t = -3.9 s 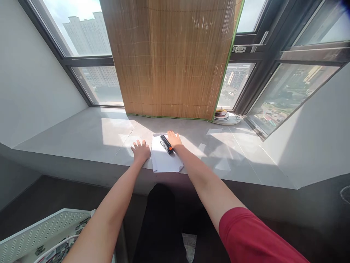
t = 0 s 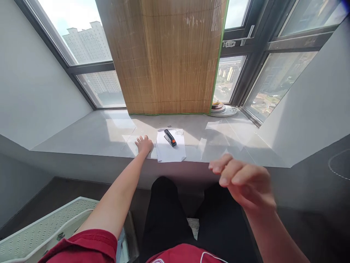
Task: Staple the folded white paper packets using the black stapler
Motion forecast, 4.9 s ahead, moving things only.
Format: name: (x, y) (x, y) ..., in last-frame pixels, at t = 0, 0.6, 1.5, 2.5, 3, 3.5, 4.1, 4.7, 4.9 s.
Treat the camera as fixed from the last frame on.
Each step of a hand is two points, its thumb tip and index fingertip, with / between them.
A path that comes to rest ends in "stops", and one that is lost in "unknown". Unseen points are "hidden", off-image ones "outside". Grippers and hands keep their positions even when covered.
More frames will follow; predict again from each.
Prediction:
black stapler with orange button: (170, 137) (171, 136) (198, 139) (200, 140) (195, 135) (193, 134) (200, 137) stops
small strip of metal staples: hidden hidden hidden hidden hidden hidden (186, 140) (211, 126) (220, 126)
left hand: (149, 140)/(147, 138) (148, 140)/(146, 138) (187, 148)/(187, 142) (183, 147)/(183, 139) (171, 136)/(178, 134) unknown
right hand: (215, 167)/(208, 167) (173, 141)/(173, 140) (203, 144)/(201, 139) (205, 140)/(204, 134) (199, 138)/(194, 135) (197, 137)/(192, 134) (188, 140)/(186, 139) (208, 131)/(207, 133) (219, 127)/(217, 128)

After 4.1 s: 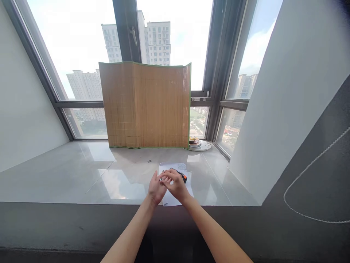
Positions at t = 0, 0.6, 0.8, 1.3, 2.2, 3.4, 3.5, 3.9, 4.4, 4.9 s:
small strip of metal staples: (161, 180) (185, 165) (197, 162) stops
small strip of metal staples: (149, 161) (149, 161) (149, 161) (149, 161) hidden (167, 176) stops
left hand: (157, 171)/(166, 170) (157, 174)/(156, 172) (151, 179)/(147, 174) (151, 178)/(148, 176) unknown
right hand: (164, 179)/(162, 178) (185, 168)/(184, 170) (197, 163)/(195, 164) (200, 162)/(199, 164) (198, 171)/(197, 175) (178, 181)/(176, 175) stops

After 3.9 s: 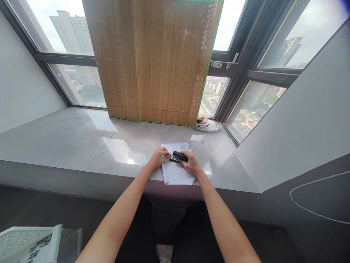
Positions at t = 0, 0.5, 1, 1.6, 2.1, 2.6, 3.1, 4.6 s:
black stapler with orange button: (179, 157) (179, 156) (180, 156) (180, 156) (180, 156) (181, 156) (184, 152) (195, 149)
left hand: (170, 155)/(172, 156) (165, 150)/(167, 152) (168, 155)/(170, 154) (169, 156)/(171, 156) (168, 156)/(168, 153) (172, 164)/(174, 151) (168, 152)/(170, 149) (187, 155)/(192, 151)
right hand: (179, 160)/(178, 154) (179, 160)/(178, 154) (180, 160)/(178, 154) (180, 160)/(178, 154) (180, 160)/(178, 153) (179, 160)/(178, 153) (185, 154)/(184, 149) (199, 150)/(194, 143)

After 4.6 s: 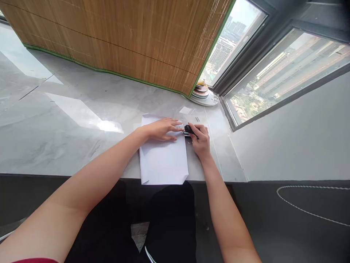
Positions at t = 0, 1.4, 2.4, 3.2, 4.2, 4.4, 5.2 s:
black stapler with orange button: (189, 131) (187, 130) (194, 128) (167, 130) (163, 131) (174, 132) (126, 126)
folded white paper packet: (163, 152) (163, 152) (163, 152) (163, 152) (162, 153) (172, 153) (127, 146)
left hand: (176, 138)/(182, 133) (176, 145)/(184, 141) (176, 144)/(185, 137) (128, 80)/(131, 101) (131, 85)/(129, 101) stops
right hand: (192, 133)/(187, 122) (191, 132)/(184, 123) (197, 130)/(196, 119) (167, 135)/(172, 134) (164, 139)/(164, 131) (175, 140)/(175, 138) (214, 137)/(213, 145)

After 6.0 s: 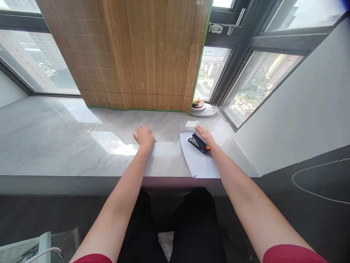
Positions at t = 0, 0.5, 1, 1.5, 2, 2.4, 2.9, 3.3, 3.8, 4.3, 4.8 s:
black stapler with orange button: (199, 143) (199, 143) (199, 143) (199, 143) (199, 143) (199, 143) (151, 139) (171, 138) (170, 138) (171, 141) (171, 142)
folded white paper packet: (199, 156) (199, 156) (199, 156) (199, 156) (199, 156) (199, 156) (199, 156) (169, 154) stops
left hand: (149, 130)/(148, 127) (133, 144)/(128, 138) (123, 147)/(124, 139) stops
right hand: (197, 132)/(195, 128) (181, 130)/(178, 127) (151, 131)/(147, 125) (177, 135)/(177, 138) (186, 138)/(187, 140) (166, 141)/(166, 140) (153, 148)/(156, 149) (172, 148)/(175, 146) (172, 147)/(174, 144) (179, 149)/(176, 145) (181, 149)/(180, 144)

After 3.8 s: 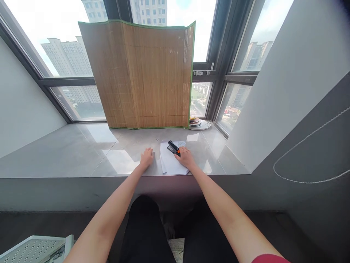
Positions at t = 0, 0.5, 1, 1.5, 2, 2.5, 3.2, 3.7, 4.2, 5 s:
black stapler with orange button: (174, 148) (175, 151) (175, 152) (175, 152) (175, 152) (175, 151) (175, 152) (174, 151) (170, 147) (161, 150)
left hand: (151, 154)/(153, 149) (165, 158)/(166, 154) (159, 157)/(165, 153) (162, 157)/(165, 153) (164, 158)/(163, 151) (164, 158)/(163, 151) (164, 159)/(163, 151) (165, 155)/(162, 148) (140, 153)/(149, 148) (140, 150)/(152, 143)
right hand: (175, 154)/(177, 152) (181, 155)/(179, 152) (183, 155)/(182, 151) (183, 156)/(181, 148) (184, 156)/(181, 147) (186, 156)/(183, 148) (186, 155)/(183, 150) (175, 154)/(173, 148) (172, 150)/(171, 148) (161, 153)/(158, 153)

